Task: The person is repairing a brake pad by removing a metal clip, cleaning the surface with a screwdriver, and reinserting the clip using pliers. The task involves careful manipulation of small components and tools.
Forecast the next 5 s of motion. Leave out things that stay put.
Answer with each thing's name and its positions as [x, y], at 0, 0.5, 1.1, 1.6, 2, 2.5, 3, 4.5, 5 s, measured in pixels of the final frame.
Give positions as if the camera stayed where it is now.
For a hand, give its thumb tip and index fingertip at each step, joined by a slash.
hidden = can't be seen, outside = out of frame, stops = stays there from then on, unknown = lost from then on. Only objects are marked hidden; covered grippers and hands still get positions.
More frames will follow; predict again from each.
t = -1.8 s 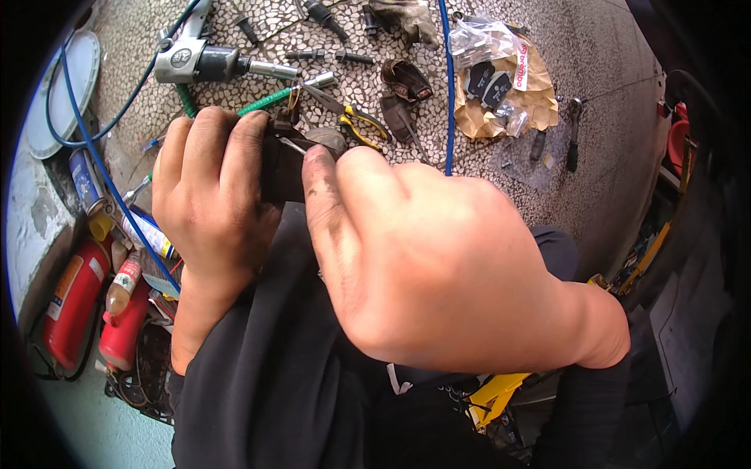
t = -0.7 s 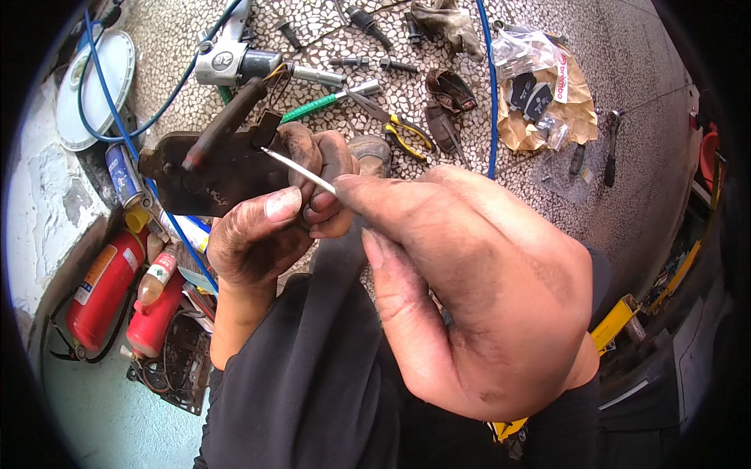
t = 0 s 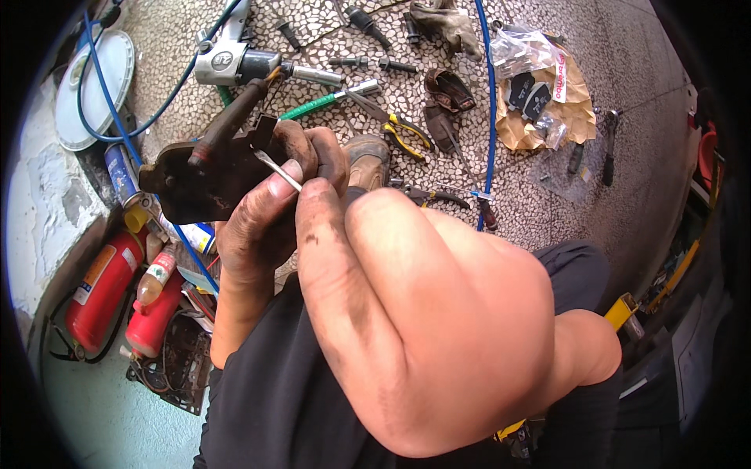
worn brake pad with sensor wire: [211, 179] [209, 197] [214, 189] [215, 203] [224, 209] [205, 203] [223, 217] [291, 189] [284, 190]
long flathead screwdriver with black and red handle: [469, 176] [469, 176] [469, 176] [469, 176] [469, 176] [469, 176] [469, 176] [466, 175] [507, 170]
small blue-handled screwdriver: [293, 184] [297, 190] [286, 192] [293, 196] [296, 211] [298, 225] [328, 213] [477, 144] [477, 144]
left hand: [264, 199]/[298, 171] [288, 194]/[297, 177] [261, 174]/[313, 152] [292, 173]/[314, 164] [298, 177]/[327, 170] [276, 166]/[298, 185] [309, 182]/[321, 188] [305, 206]/[300, 185] [299, 193]/[309, 163]
right hand: [352, 258]/[336, 206] [354, 253]/[327, 201] [304, 259]/[317, 214] [342, 269]/[316, 199] [367, 268]/[334, 204] [327, 271]/[319, 230] [370, 249]/[359, 221] [479, 201]/[493, 187] [544, 235]/[545, 208]

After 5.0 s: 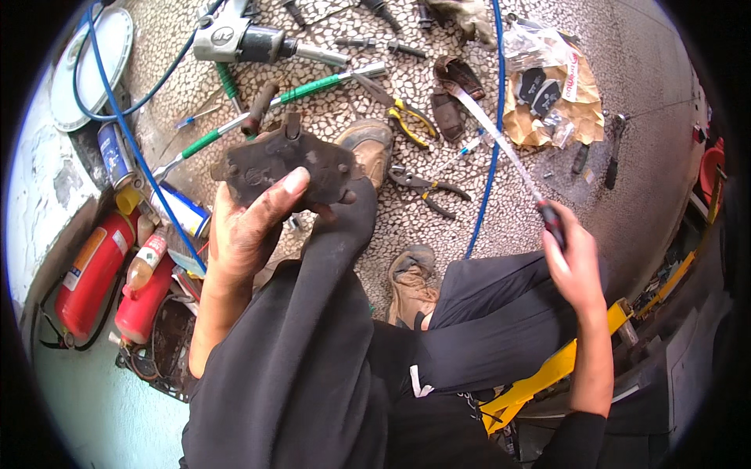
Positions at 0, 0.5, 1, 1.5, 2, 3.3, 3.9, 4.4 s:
worn brake pad with sensor wire: [285, 170] [283, 183] [285, 186] [284, 190] [284, 192] [298, 188] [300, 189] [288, 191]
long flathead screwdriver with black and red handle: [516, 166] [461, 248] [475, 263] [452, 278] [447, 284] [467, 262] [452, 269] [450, 275]
left hand: [302, 173]/[314, 142] [312, 188]/[299, 151] [315, 198]/[297, 159] [318, 200]/[309, 174] [317, 200]/[308, 180] [327, 200]/[306, 146] [327, 204]/[311, 150] [322, 200]/[309, 150]
right hand: [549, 235]/[552, 208] [557, 344]/[558, 274] [577, 361]/[581, 290] [537, 378]/[539, 313] [528, 386]/[530, 322] [547, 354]/[546, 285] [528, 363]/[521, 300] [536, 372]/[519, 311]

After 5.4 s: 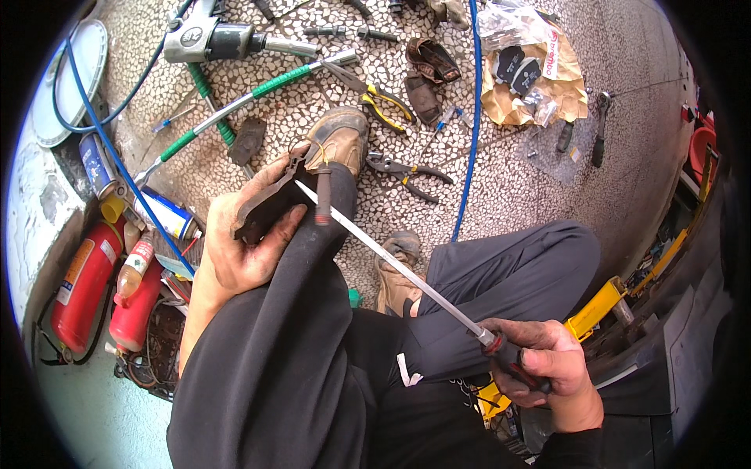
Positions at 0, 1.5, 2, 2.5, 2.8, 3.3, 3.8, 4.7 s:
worn brake pad with sensor wire: [272, 202] [260, 188] [265, 191] [222, 175] [212, 206] [224, 207] [228, 205] [234, 211]
long flathead screwdriver with black and red handle: [422, 287] [386, 275] [438, 240] [429, 223] [399, 254] [390, 257] [403, 261] [409, 254]
left hand: [293, 215]/[291, 157] [284, 192]/[265, 144] [277, 199]/[274, 155] [200, 208]/[222, 110] [154, 175]/[229, 125] [171, 161]/[252, 131] [178, 158]/[261, 138] [189, 152]/[270, 160]
right hand: [528, 354]/[475, 331] [456, 365]/[445, 308] [511, 355]/[502, 291] [493, 342]/[486, 281] [493, 352]/[480, 290] [504, 361]/[483, 293] [532, 368]/[501, 288] [530, 359]/[515, 275]

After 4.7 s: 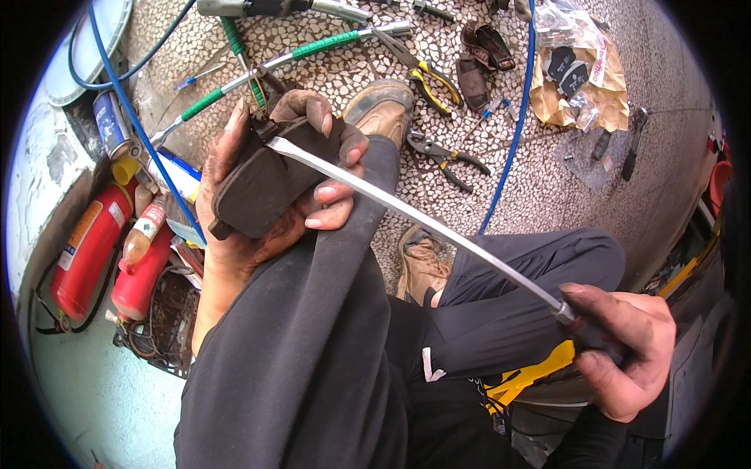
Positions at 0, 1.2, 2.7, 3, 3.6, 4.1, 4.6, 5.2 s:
worn brake pad with sensor wire: [272, 178] [312, 198] [300, 216] [299, 221] [298, 223] [291, 222] [293, 220] [291, 200]
long flathead screwdriver with black and red handle: [469, 246] [432, 288] [436, 293] [434, 286] [443, 280] [443, 273] [445, 271] [491, 210]
left hand: [223, 102]/[322, 122] [309, 227]/[346, 155] [266, 218]/[341, 144] [263, 218]/[326, 161] [201, 243]/[244, 170] [205, 235]/[245, 161] [214, 225]/[254, 152] [282, 184]/[308, 122]
right hand: [580, 369]/[572, 282] [521, 368]/[511, 312] [527, 390]/[516, 323] [524, 389]/[517, 320] [525, 385]/[523, 315] [530, 387]/[526, 313] [531, 379]/[532, 303] [566, 334]/[568, 252]

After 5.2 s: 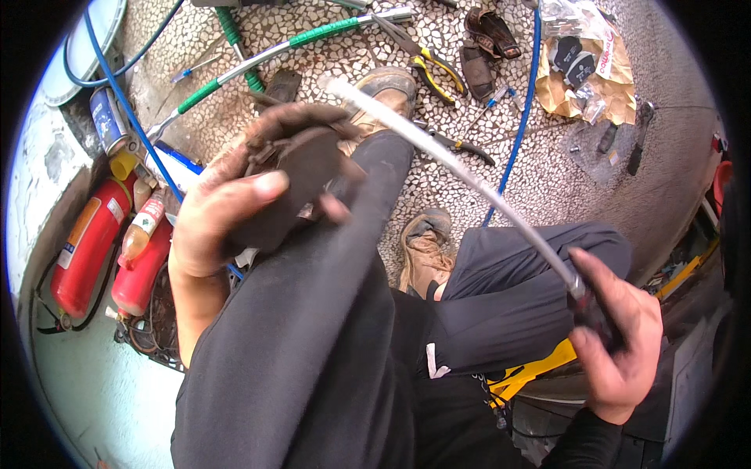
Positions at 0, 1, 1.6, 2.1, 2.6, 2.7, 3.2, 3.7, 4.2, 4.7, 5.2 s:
worn brake pad with sensor wire: [287, 188] [316, 229] [308, 243] [355, 197] [321, 119] [324, 116] [331, 108] [331, 103] [305, 87] [302, 90] [298, 92]
long flathead screwdriver with black and red handle: [499, 202] [500, 133] [492, 133] [503, 144] [549, 93] [522, 85] [494, 96] [492, 107] stops
small blue-handled screwdriver: [488, 106] [488, 106] [488, 106] [488, 106] [488, 106] [488, 106] [488, 106] [491, 106] [548, 112] [459, 155] [414, 117]
left hand: [278, 171]/[307, 107] [222, 266]/[391, 171] [209, 258]/[418, 170] [324, 221]/[376, 134] [312, 151]/[332, 79] [311, 152]/[325, 73] [328, 163]/[334, 54] [376, 159]/[309, 33] [326, 98]/[274, 40] [326, 89]/[282, 46] [324, 96]/[281, 52]
right hand: [573, 335]/[578, 248] [564, 332]/[572, 246] [556, 335]/[566, 244] [556, 326]/[564, 242] [540, 173]/[550, 153] [513, 150]/[524, 138] [504, 145]/[506, 132] [497, 90]/[509, 103] [578, 133]/[559, 104] [481, 223]/[472, 147] [460, 217]/[434, 131]

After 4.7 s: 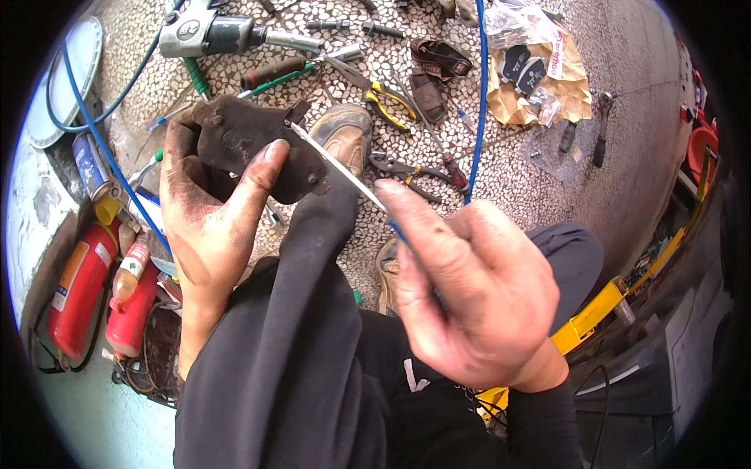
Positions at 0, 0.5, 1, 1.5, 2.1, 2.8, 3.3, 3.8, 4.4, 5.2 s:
small blue-handled screwdriver: [466, 121] [466, 121] [466, 121] [466, 121] [461, 131] [374, 197] [350, 193] [365, 173] [354, 172] [318, 169]
small blue-handled screwdriver: [375, 202] [343, 172] [380, 195] [482, 150] [481, 152] [477, 160] stops
left hand: [281, 145]/[241, 106] [280, 150]/[241, 112] [269, 148]/[231, 114] [262, 142]/[241, 114] [276, 153]/[256, 121] [269, 157]/[251, 122] [282, 157]/[249, 123] [288, 163]/[249, 125] [284, 160]/[243, 124] [285, 151]/[248, 117]
right hand: [424, 246]/[397, 187] [408, 242]/[366, 178] [414, 227]/[402, 175] [454, 164]/[458, 149] [482, 146]/[485, 134] [413, 245]/[396, 191] [381, 244]/[374, 184] [395, 202]/[388, 157] [378, 214]/[373, 168] [336, 226]/[350, 216]

